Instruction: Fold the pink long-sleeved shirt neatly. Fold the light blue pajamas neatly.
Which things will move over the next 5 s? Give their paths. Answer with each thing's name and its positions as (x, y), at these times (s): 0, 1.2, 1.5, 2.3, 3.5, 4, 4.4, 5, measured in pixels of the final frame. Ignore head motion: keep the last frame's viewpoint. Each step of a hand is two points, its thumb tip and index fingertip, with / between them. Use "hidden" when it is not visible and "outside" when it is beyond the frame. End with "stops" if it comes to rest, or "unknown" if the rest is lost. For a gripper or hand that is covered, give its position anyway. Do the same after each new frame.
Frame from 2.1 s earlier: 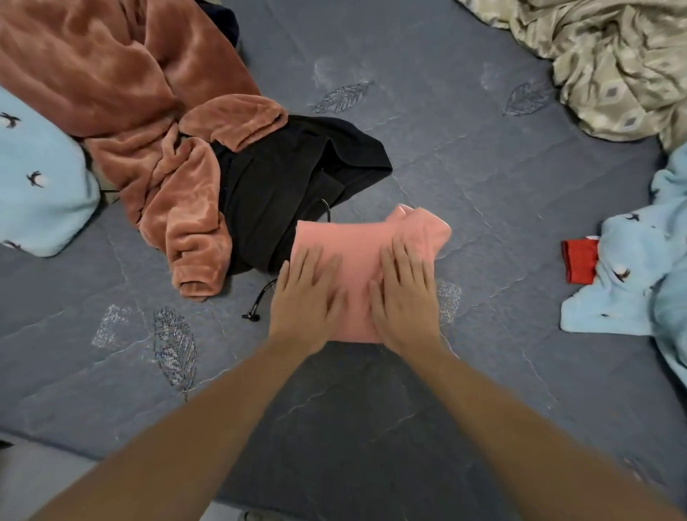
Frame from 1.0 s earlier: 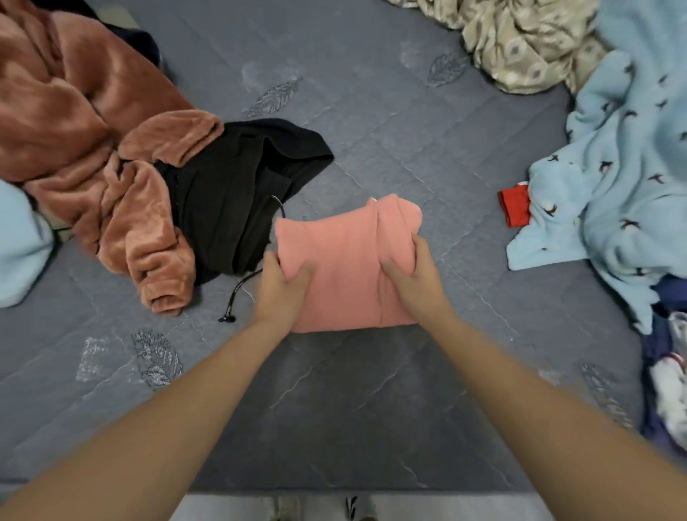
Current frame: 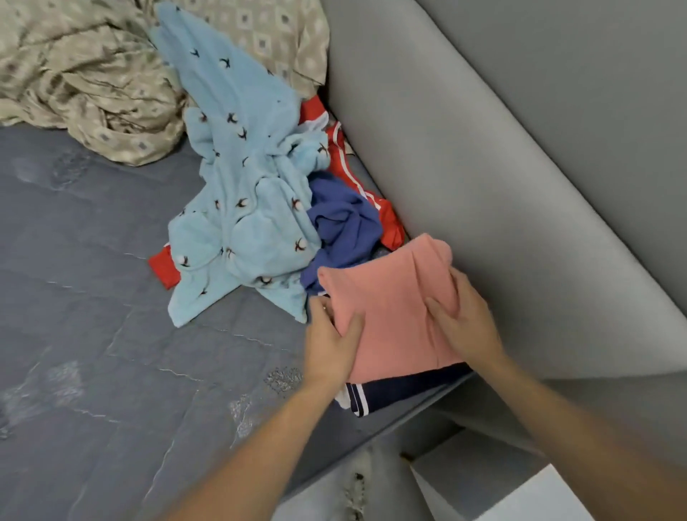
light blue pajama top: (247, 183) (247, 183) (247, 183) (235, 209) outside (21, 455) outside outside
left hand: (360, 314)/(337, 314) (373, 283)/(360, 248) (322, 219)/(306, 182) (189, 208)/(188, 206) outside outside outside outside
right hand: (427, 299)/(448, 268) (389, 278)/(389, 240) (343, 220)/(354, 187) (250, 185)/(262, 186) outside outside outside outside

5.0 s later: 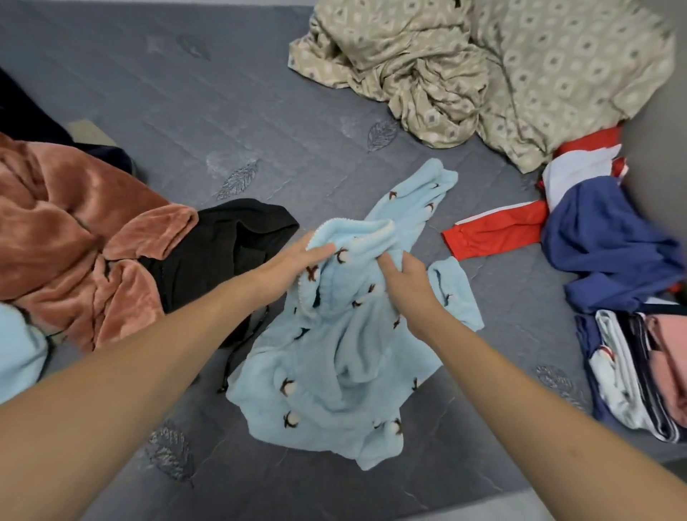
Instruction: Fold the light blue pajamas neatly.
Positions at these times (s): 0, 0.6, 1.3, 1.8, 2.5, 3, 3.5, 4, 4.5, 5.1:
light blue pajama top: (343, 344) (370, 334) outside hidden hidden hidden hidden hidden (367, 246) (362, 269)
left hand: (341, 249)/(343, 238) (383, 281)/(383, 265) unknown
right hand: (382, 249)/(375, 253) (441, 250)/(438, 271) unknown

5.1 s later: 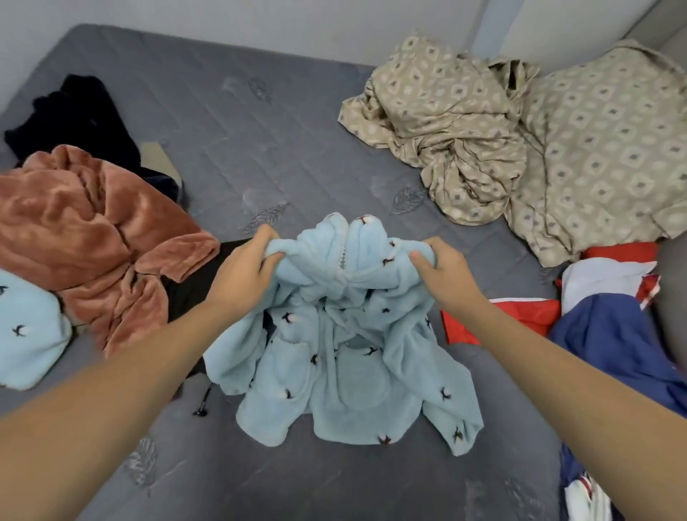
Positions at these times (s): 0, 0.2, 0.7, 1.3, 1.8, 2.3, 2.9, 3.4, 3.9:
light blue pajama top: (343, 338) (346, 326) (340, 405) hidden outside (324, 381) (319, 392) (319, 392) (307, 396)
left hand: (280, 251)/(274, 253) (282, 238)/(273, 241) (166, 362)/(145, 374) unknown
right hand: (415, 253)/(417, 257) (444, 237)/(445, 249) (563, 341)/(555, 329) unknown

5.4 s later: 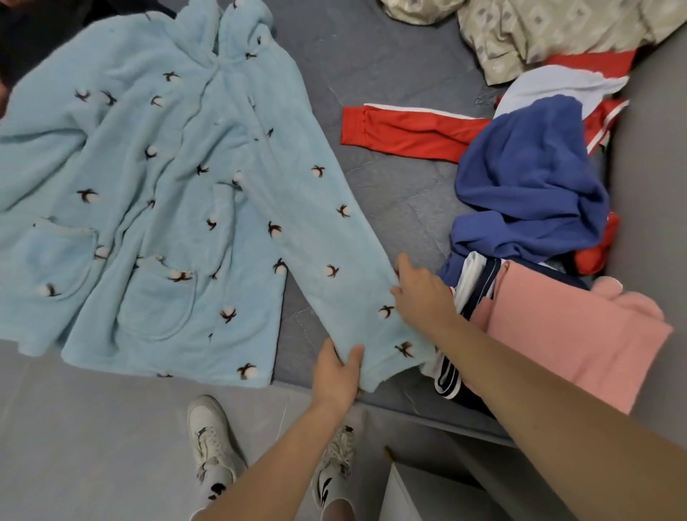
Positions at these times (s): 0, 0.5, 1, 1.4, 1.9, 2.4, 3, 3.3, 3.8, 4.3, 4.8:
light blue pajama top: (177, 199) (181, 197) (181, 197) (181, 197) (147, 163) (146, 169) (111, 152) (58, 135) (80, 151) (56, 147) (101, 158)
left hand: (361, 342)/(354, 337) (329, 299)/(307, 267) (144, 191)/(135, 160) (2, 169)/outside outside outside outside outside outside outside outside
right hand: (399, 287)/(404, 277) (352, 283)/(358, 249) (184, 189)/(194, 156) (33, 142)/(38, 100) outside/(5, 118) outside outside outside outside outside outside

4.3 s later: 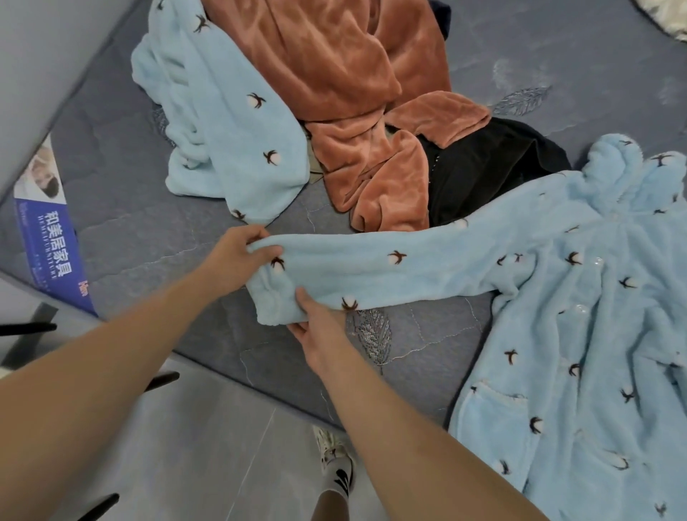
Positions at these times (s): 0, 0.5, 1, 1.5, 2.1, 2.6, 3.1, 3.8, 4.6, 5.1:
light blue pajama top: (580, 344) (583, 342) (590, 343) (584, 346) (581, 342) (545, 334) (545, 334) (584, 340) (620, 360) (594, 353)
left hand: (280, 251)/(271, 256) (283, 256)/(282, 253) (498, 238)/(479, 231) (467, 212)/(477, 213) (482, 230)/(487, 217) (549, 321)/(544, 280) (645, 386)/(646, 346) outside outside outside
right hand: (292, 289)/(308, 281) (358, 278)/(365, 274) (455, 274)/(441, 275) (480, 270)/(474, 265) (512, 290)/(513, 311) (568, 331)/(579, 300) outside outside outside outside

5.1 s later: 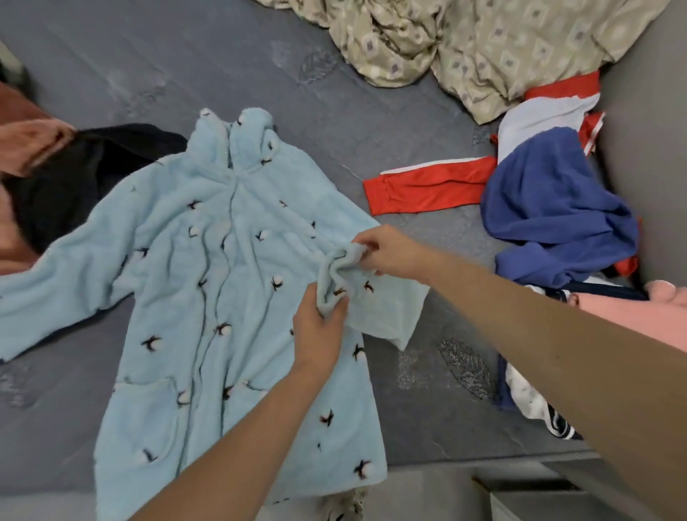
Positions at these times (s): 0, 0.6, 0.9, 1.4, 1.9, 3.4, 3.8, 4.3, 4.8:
light blue pajama top: (242, 306) (226, 306) (183, 291) (152, 265) (156, 277) (202, 292) (205, 285) (215, 291) (215, 291)
left hand: (342, 297)/(339, 297) (125, 266)/(120, 266) outside outside outside (63, 226)/(58, 244) (55, 234)/(44, 240) (169, 256)/(163, 227) (191, 331)/(196, 300)
right hand: (356, 264)/(355, 265) (103, 227)/(129, 230) outside outside outside (155, 187)/(168, 181) (151, 187)/(167, 177) (198, 220)/(192, 198) (217, 330)/(223, 303)

